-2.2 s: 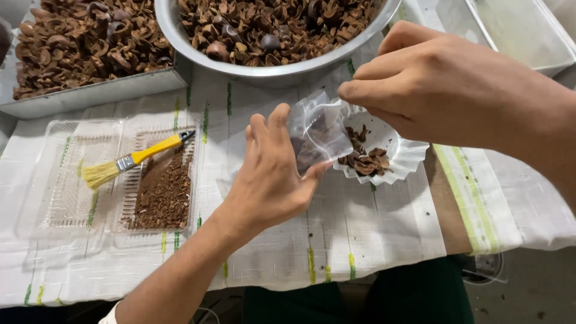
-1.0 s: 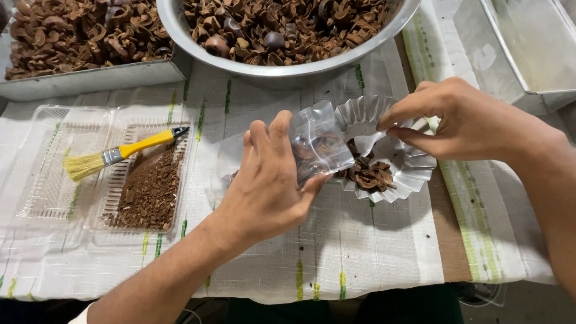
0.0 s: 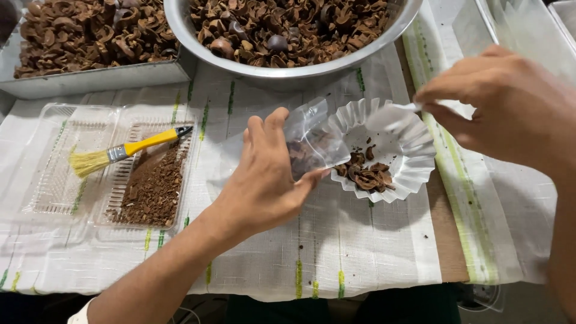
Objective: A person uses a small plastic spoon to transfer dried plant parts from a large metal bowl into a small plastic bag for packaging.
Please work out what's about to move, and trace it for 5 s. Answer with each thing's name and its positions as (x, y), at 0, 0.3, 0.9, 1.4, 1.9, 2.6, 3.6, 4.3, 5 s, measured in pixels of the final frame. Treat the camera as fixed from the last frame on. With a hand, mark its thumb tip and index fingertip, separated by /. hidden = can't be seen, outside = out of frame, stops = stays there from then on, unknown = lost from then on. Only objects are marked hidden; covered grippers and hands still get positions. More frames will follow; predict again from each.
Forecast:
small white plastic spoon: (403, 111) (398, 143) (372, 140) (407, 107) (391, 95) (401, 176) (398, 131) (309, 122) (409, 118)
small clear plastic bag: (309, 146) (309, 146) (309, 146) (304, 145) (308, 147) (312, 149) (312, 147) (295, 136) (316, 148)
left hand: (323, 174)/(292, 120) (326, 174)/(292, 126) (324, 174)/(291, 118) (322, 173)/(291, 119) (324, 177)/(298, 126) (326, 177)/(301, 131) (327, 176)/(300, 130) (316, 163)/(271, 118) (330, 181)/(303, 128)
right hand: (425, 114)/(414, 108) (423, 148)/(404, 141) (395, 141)/(376, 138) (426, 113)/(403, 108) (414, 105)/(403, 102) (423, 184)/(401, 185) (420, 148)/(403, 130) (369, 127)/(357, 157) (437, 141)/(428, 134)

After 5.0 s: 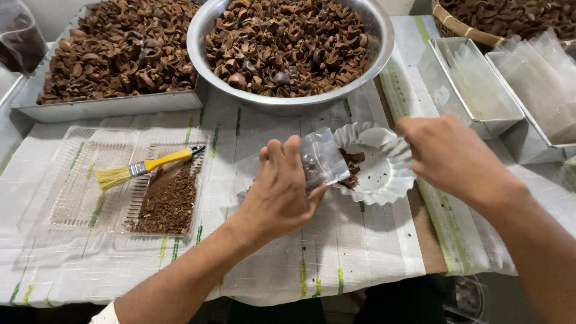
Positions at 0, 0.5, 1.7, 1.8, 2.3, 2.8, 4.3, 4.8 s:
small white plastic spoon: (389, 138) (369, 173) (333, 147) (340, 143) (401, 196) (367, 191) (331, 154) (331, 145)
small clear plastic bag: (315, 164) (315, 164) (319, 163) (322, 164) (322, 165) (323, 165) (309, 154) (309, 152)
left hand: (327, 192)/(304, 147) (328, 190)/(304, 147) (331, 190)/(306, 146) (329, 192)/(307, 147) (329, 192)/(309, 144) (332, 192)/(308, 145) (323, 176)/(294, 140) (322, 176)/(290, 137)
right hand: (413, 155)/(405, 150) (407, 191)/(373, 167) (387, 160)/(353, 146) (392, 148)/(363, 137) (434, 189)/(408, 190) (404, 198)/(372, 183) (374, 153)/(373, 179) (377, 132)/(360, 149)

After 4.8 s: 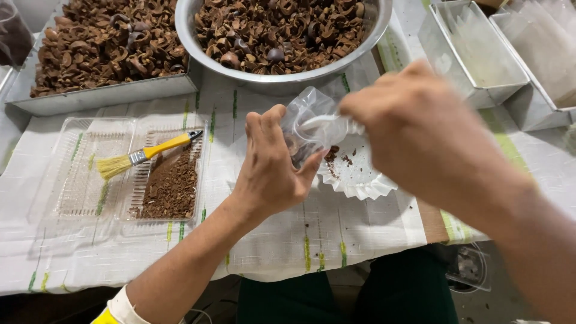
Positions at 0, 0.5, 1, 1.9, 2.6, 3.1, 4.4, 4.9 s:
small white plastic spoon: (328, 121) (375, 133) (356, 156) (401, 116) (384, 139) (354, 176) (362, 185) (356, 176)
small clear plastic bag: (308, 131) (309, 134) (312, 137) (311, 137) (319, 140) stops
left hand: (322, 154)/(287, 116) (322, 159)/(293, 135) (323, 162)/(297, 123) (323, 161)/(291, 120) (329, 168)/(302, 126) (328, 170)/(302, 127) (330, 165)/(299, 132) (330, 162)/(299, 135)
right hand: (374, 104)/(359, 123) (399, 145)/(385, 136) (394, 171)/(366, 149) (427, 129)/(412, 120) (406, 159)/(396, 142) (392, 199)/(370, 176) (386, 186)/(375, 192) (374, 182)/(365, 178)

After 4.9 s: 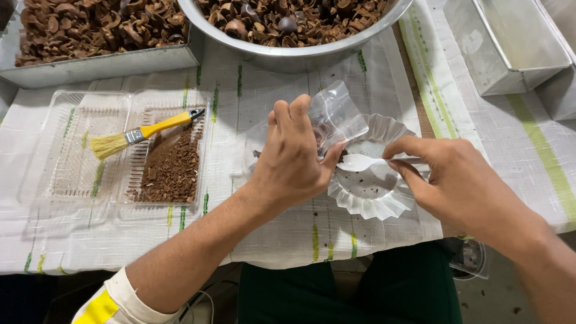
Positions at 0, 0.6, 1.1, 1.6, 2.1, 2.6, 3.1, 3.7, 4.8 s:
small white plastic spoon: (373, 162) (374, 162) (372, 161) (370, 158) (369, 156) (420, 119) (409, 90) (362, 146) (387, 162)
left hand: (345, 146)/(312, 115) (344, 146)/(313, 115) (343, 144)/(313, 110) (342, 142)/(313, 109) (342, 141)/(311, 101) (342, 141)/(309, 101) (344, 144)/(310, 109) (344, 142)/(309, 127) (345, 144)/(309, 128)
right hand: (394, 170)/(382, 165) (397, 174)/(389, 165) (392, 178)/(386, 165) (392, 175)/(385, 163) (389, 175)/(380, 157) (452, 136)/(438, 116) (432, 104)/(425, 83) (391, 176)/(381, 158) (411, 167)/(403, 163)

